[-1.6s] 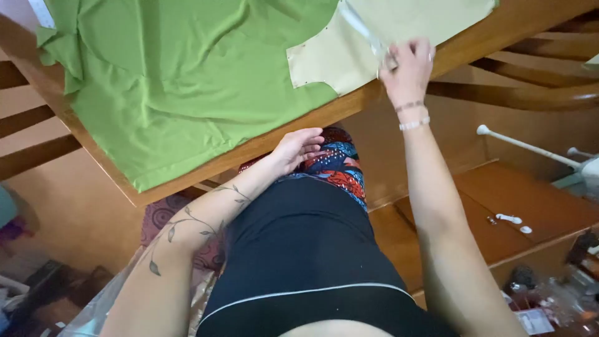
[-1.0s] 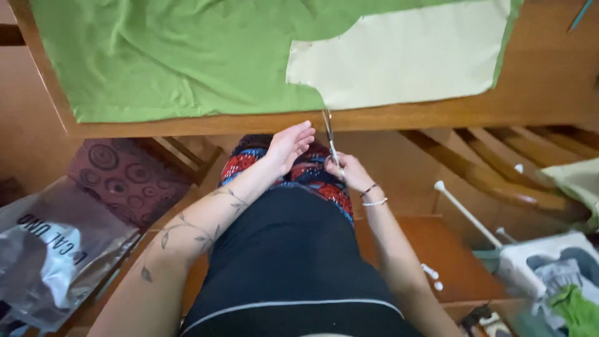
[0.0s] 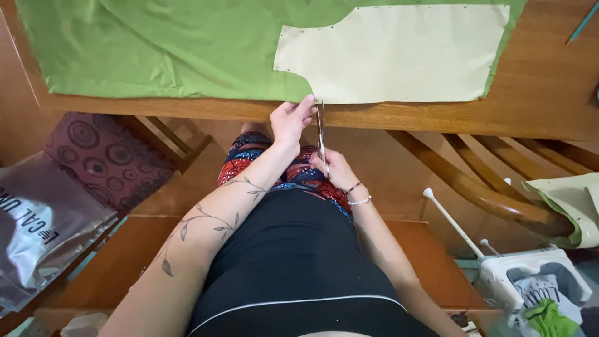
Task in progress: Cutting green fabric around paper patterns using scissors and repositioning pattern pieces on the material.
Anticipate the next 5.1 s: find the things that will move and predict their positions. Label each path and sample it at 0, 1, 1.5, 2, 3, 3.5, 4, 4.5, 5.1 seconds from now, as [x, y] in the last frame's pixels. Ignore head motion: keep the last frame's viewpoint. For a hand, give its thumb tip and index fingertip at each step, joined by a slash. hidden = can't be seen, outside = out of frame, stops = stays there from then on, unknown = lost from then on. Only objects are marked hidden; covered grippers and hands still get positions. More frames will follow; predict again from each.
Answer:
silver metal scissors: [321, 139] [316, 122] [321, 124] [343, 143] [331, 105] [331, 103] [330, 104] [330, 96] [329, 88]
large green fabric: [178, 45] [174, 53] [176, 57] [165, 48] [260, 24] [257, 22] stops
left hand: [313, 97]/[307, 99] [311, 103]/[305, 103] [311, 103]/[305, 103] [305, 98]/[300, 98] [304, 101]/[300, 102] [306, 102]/[302, 104] stops
right hand: [307, 156]/[311, 162] [306, 142]/[316, 157] [313, 144]/[330, 159] [336, 173]/[344, 171] [335, 125]/[348, 134] [335, 123]/[357, 132] [334, 120]/[353, 133] [335, 108]/[354, 122] [337, 108]/[361, 103]

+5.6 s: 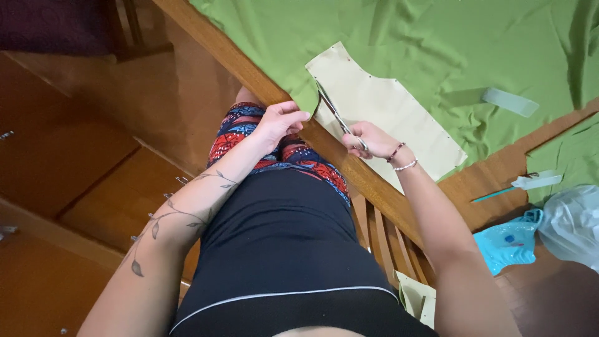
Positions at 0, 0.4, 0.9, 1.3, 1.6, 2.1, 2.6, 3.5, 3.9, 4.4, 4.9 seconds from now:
silver metal scissors: [339, 118] [337, 108] [336, 104] [336, 107] [333, 117] [302, 108] [282, 93] [279, 88] [279, 86] [283, 80] [289, 76]
large green fabric: [332, 21] [330, 16] [328, 11] [329, 13] [326, 11] outside outside outside outside outside outside
left hand: [309, 116]/[306, 111] [309, 117]/[307, 112] [309, 117]/[307, 114] [299, 107]/[296, 103] [276, 77]/[273, 84] [264, 61]/[257, 66] [263, 52]/[255, 51] [259, 54]/[253, 55] stops
right hand: [341, 142]/[351, 149] [335, 126]/[350, 134] [328, 124]/[352, 130] [330, 129]/[350, 138] [332, 139]/[341, 153] [286, 120]/[284, 144] [257, 95]/[257, 117] [255, 80]/[255, 106] [253, 78]/[249, 107] [263, 71]/[251, 97] [269, 66]/[257, 91]

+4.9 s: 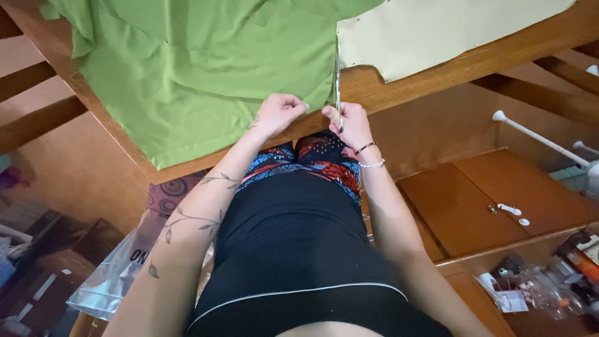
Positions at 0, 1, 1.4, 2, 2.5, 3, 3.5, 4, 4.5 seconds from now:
silver metal scissors: [338, 90] [338, 76] [337, 77] [349, 98] [349, 81] [346, 78] [342, 70] [355, 68] outside
large green fabric: [208, 61] [207, 62] [206, 62] [206, 60] [211, 59] [210, 57] [209, 58] [211, 53] [209, 49]
left hand: [308, 109]/[305, 111] [306, 110]/[305, 113] [307, 110]/[305, 112] [315, 117]/[299, 119] [329, 28]/[323, 27] [328, 21]/[328, 25] [327, 21]/[330, 24] [330, 23]/[332, 25] [311, 124]/[313, 119]
right hand: [321, 104]/[334, 125] [321, 90]/[333, 114] [317, 92]/[333, 117] [339, 113]/[345, 136] [342, 102]/[348, 116] [344, 98]/[349, 110] [333, 89]/[341, 103] [344, 90]/[345, 96] [422, 19]/[442, 21]

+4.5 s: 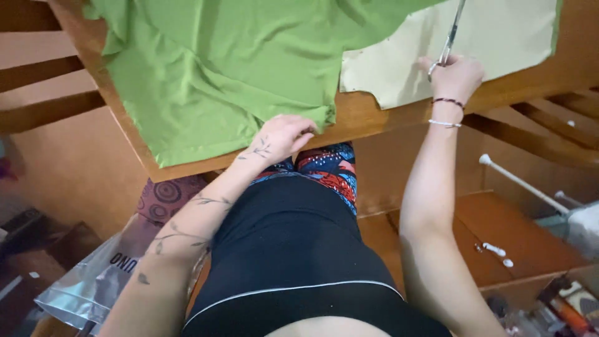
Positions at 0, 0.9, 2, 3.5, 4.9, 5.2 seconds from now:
silver metal scissors: [449, 42] [453, 11] stops
large green fabric: [229, 61] [232, 71] [249, 85] [255, 35] [236, 39] [242, 12]
left hand: [313, 136]/[315, 132] [315, 161]/[312, 138] [178, 200]/[168, 176] unknown
right hand: [416, 59]/[433, 62] [316, 150]/[310, 120] [350, 160]/[348, 149] unknown

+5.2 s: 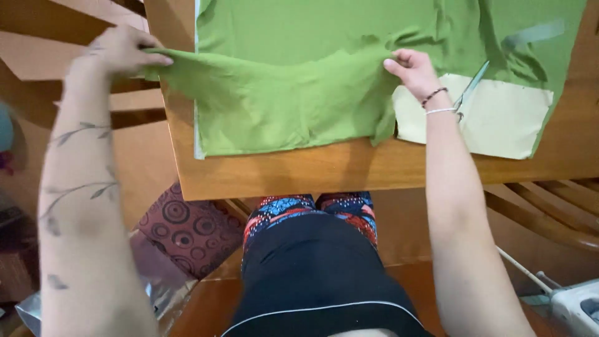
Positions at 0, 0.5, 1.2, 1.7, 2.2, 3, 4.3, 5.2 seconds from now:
large green fabric: [299, 66] [299, 46] [295, 41] [299, 44] [299, 44] [286, 53] [299, 47] [307, 63]
left hand: [168, 61]/[162, 67] [145, 15]/[146, 23] outside [217, 18]/outside [270, 93]/[249, 65] [132, 2]/[147, 20] [167, 11]/[167, 18] [262, 86]/[235, 61]
right hand: [385, 63]/[385, 60] [399, 33]/[395, 32] outside [374, 15]/outside [322, 82]/[340, 49] [265, 65]/[264, 58] [186, 1]/outside [326, 52]/[343, 26]

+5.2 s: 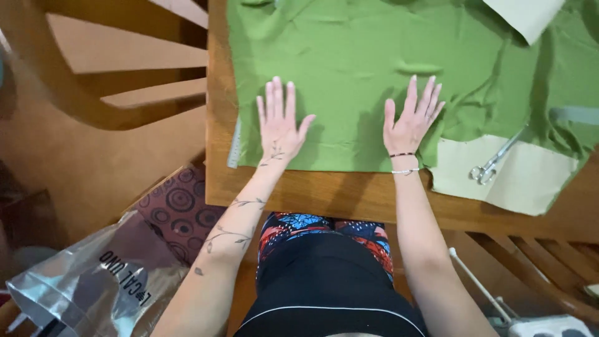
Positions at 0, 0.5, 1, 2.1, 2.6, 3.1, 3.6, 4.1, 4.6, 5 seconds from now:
large green fabric: [346, 80] [346, 80] [338, 90] [356, 99] [362, 102] [351, 101] [366, 103] [374, 106] [380, 108] [380, 108]
left hand: [314, 114]/[293, 84] [309, 118]/[291, 88] [314, 124]/[297, 93] [319, 140]/[304, 107] [341, 118]/[322, 102] [412, 80]/[404, 67] [399, 67]/[405, 64] unknown
right hand: [388, 96]/[411, 74] [444, 135]/[461, 122] [420, 163]/[443, 148] [467, 184]/[464, 181] [467, 154]/[462, 153] [418, 153]/[423, 138] [403, 180]/[396, 181] [442, 169]/[445, 161] [465, 173]/[469, 167] [509, 161]/[538, 159]

